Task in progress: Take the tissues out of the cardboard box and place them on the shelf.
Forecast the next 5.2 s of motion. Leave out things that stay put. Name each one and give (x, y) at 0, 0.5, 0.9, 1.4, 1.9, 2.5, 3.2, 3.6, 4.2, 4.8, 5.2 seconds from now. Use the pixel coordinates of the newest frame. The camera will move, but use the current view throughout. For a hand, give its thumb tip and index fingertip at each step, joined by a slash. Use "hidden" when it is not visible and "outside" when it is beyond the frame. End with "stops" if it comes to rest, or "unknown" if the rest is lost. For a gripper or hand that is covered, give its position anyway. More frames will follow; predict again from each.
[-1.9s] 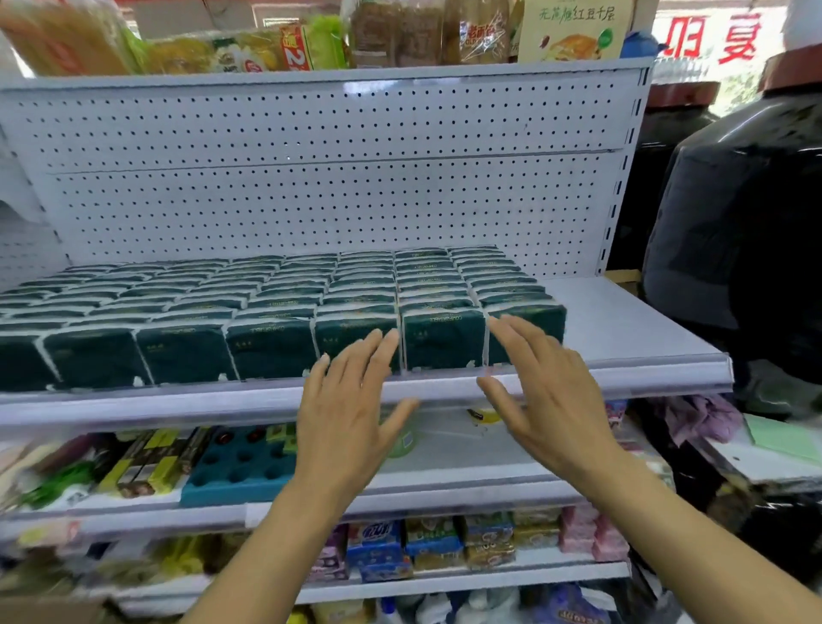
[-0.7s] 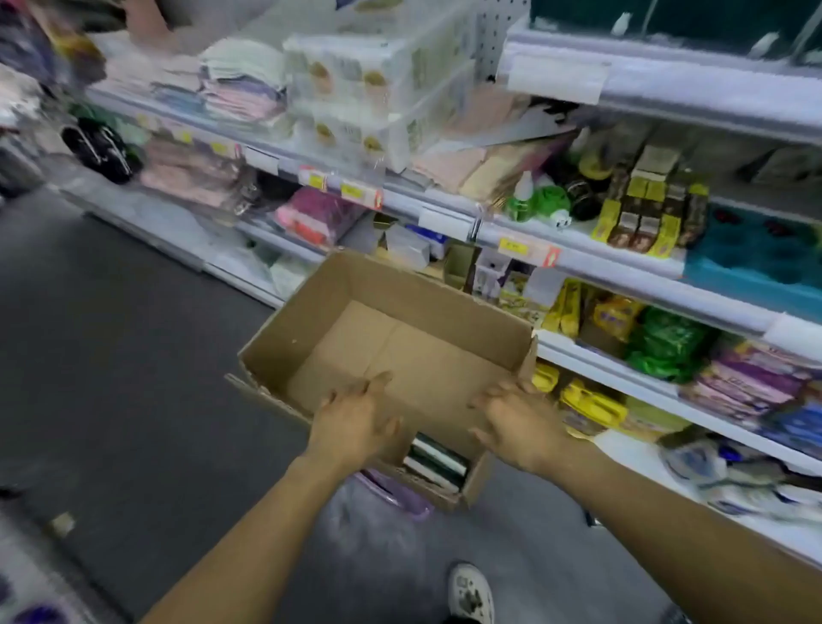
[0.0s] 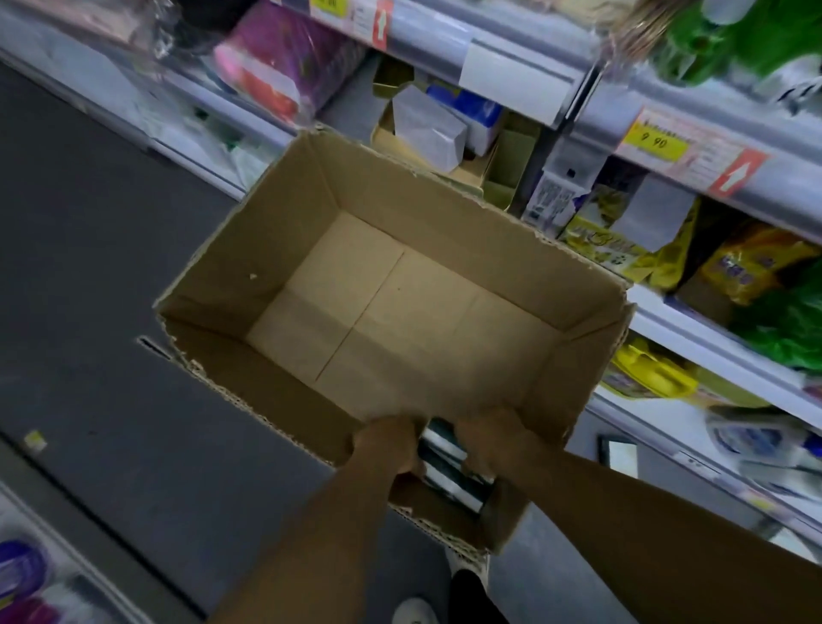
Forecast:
dark green tissue pack: (451, 445) (463, 422) (485, 411) outside hidden hidden hidden hidden hidden hidden hidden
dark green tissue pack: (450, 482) (456, 461) (461, 469) outside hidden hidden hidden hidden hidden hidden hidden
left hand: (423, 468)/(407, 439) (427, 428)/(435, 423) (442, 417)/(433, 407) outside/(631, 588) unknown
right hand: (464, 456)/(472, 443) (474, 434)/(492, 438) (492, 433)/(502, 415) outside unknown

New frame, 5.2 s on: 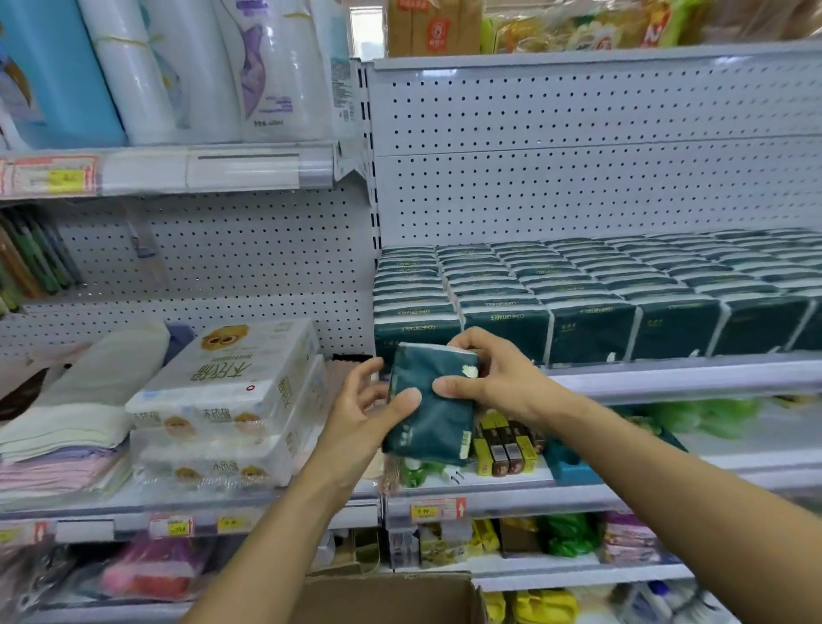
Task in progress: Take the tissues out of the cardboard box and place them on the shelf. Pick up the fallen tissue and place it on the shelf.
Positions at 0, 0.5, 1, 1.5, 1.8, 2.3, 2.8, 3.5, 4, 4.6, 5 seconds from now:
dark green tissue pack: (432, 403) (516, 379) (506, 342) stops
left hand: (423, 393)/(390, 359) (447, 360)/(420, 318) (430, 351)/(398, 289) (431, 346)/(386, 286) (434, 342)/(392, 289) (458, 357)/(424, 285) (637, 546)/(610, 459) outside outside outside outside
right hand: (434, 388)/(447, 364) (527, 385)/(541, 358) (520, 346)/(520, 300) (498, 361)/(482, 298) (491, 361)/(481, 308) (498, 357)/(504, 303) (695, 533)/(696, 468) outside outside outside outside

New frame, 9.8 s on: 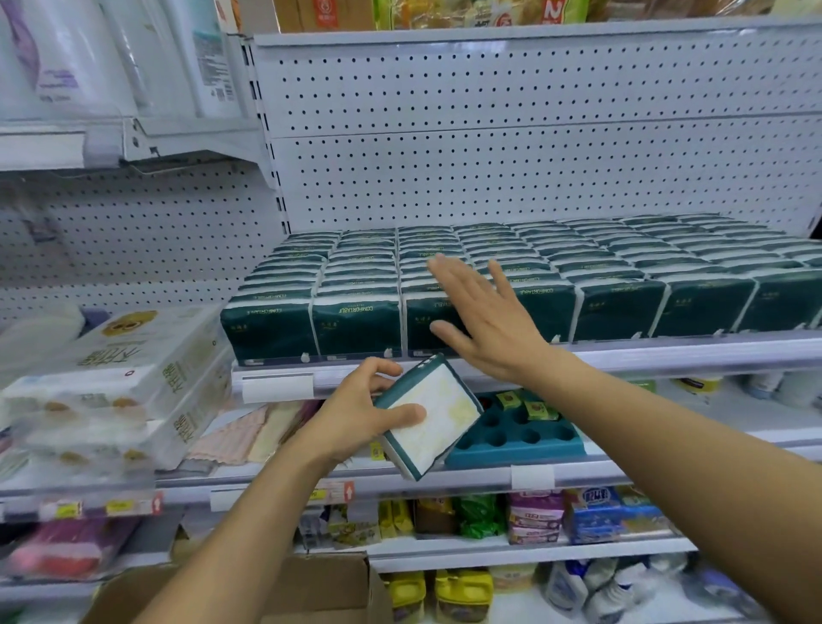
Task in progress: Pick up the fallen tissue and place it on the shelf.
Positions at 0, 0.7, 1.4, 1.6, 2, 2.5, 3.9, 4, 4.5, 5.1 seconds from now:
dark green tissue pack: (428, 417) (523, 352) (620, 273) (607, 309) (575, 321) (586, 313) (529, 312) (530, 312) (528, 319) (528, 319)
left hand: (424, 407)/(405, 373) (466, 316)/(481, 351) (527, 286)/(515, 261) (530, 315)/(531, 262) (517, 304)/(525, 264) (505, 338)/(520, 279) (510, 315)/(503, 263) (508, 312)/(503, 263) (512, 310)/(505, 262) (770, 472)/(732, 417)
right hand: (432, 320)/(431, 262) (533, 365)/(525, 362) (629, 293)/(646, 277) (620, 321)/(617, 294) (588, 328)/(587, 300) (595, 322)/(599, 293) (520, 342)/(518, 275) (520, 340)/(517, 274) (532, 342)/(534, 276) outside/(812, 420)

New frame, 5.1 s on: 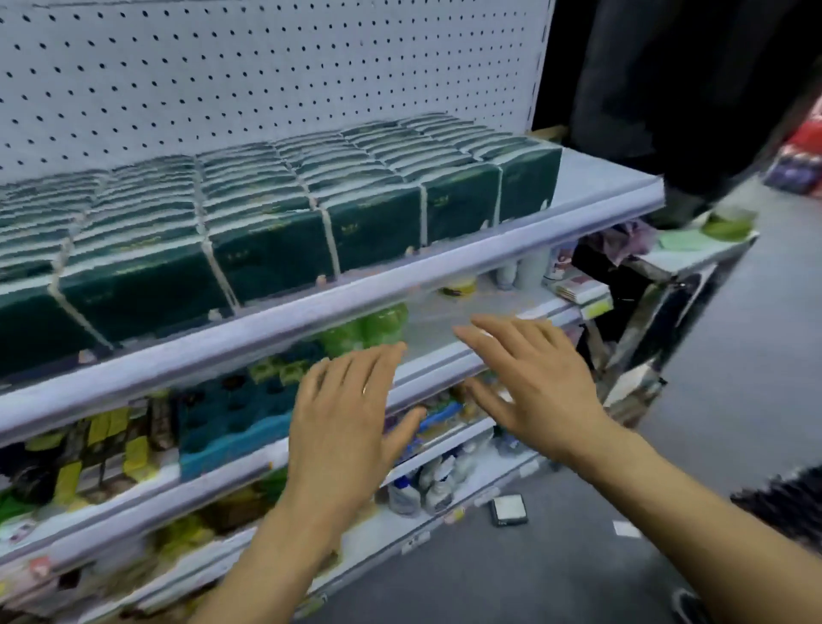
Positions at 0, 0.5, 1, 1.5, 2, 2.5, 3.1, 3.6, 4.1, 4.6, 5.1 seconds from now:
dark green tissue pack: (509, 509) (509, 509) (509, 509) (509, 509) (519, 516) (549, 513) (576, 449) (554, 428) (463, 384) (325, 286) (280, 264)
left hand: (422, 403)/(397, 352) (588, 481)/(559, 427) (550, 522)/(538, 491) (510, 531)/(505, 522) (504, 534)/(494, 520) (527, 523)/(521, 508) (547, 452)/(542, 445) (533, 439)/(532, 388) (441, 376)/(439, 307) (209, 245)/(207, 213) (206, 250)/(215, 227)
right hand: (470, 375)/(466, 332) (629, 444)/(622, 398) (604, 537)/(601, 513) (546, 530)/(539, 505) (524, 531)/(524, 500) (567, 505)/(556, 518) (613, 446)/(573, 452) (596, 428)/(548, 343) (470, 379)/(453, 339) (341, 281)/(327, 247) (295, 259)/(286, 223)

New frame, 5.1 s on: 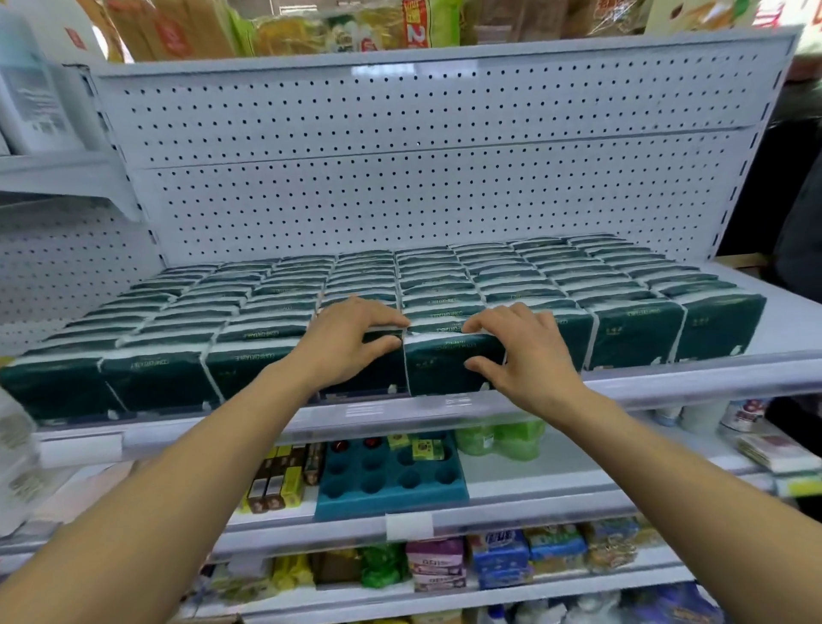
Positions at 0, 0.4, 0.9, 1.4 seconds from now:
left hand: (401, 339)/(410, 321) (398, 337)/(412, 311) (389, 364)/(396, 302) (398, 365)/(399, 299)
right hand: (467, 361)/(467, 330) (444, 380)/(427, 317) (436, 375)/(428, 310) (422, 355)/(420, 308)

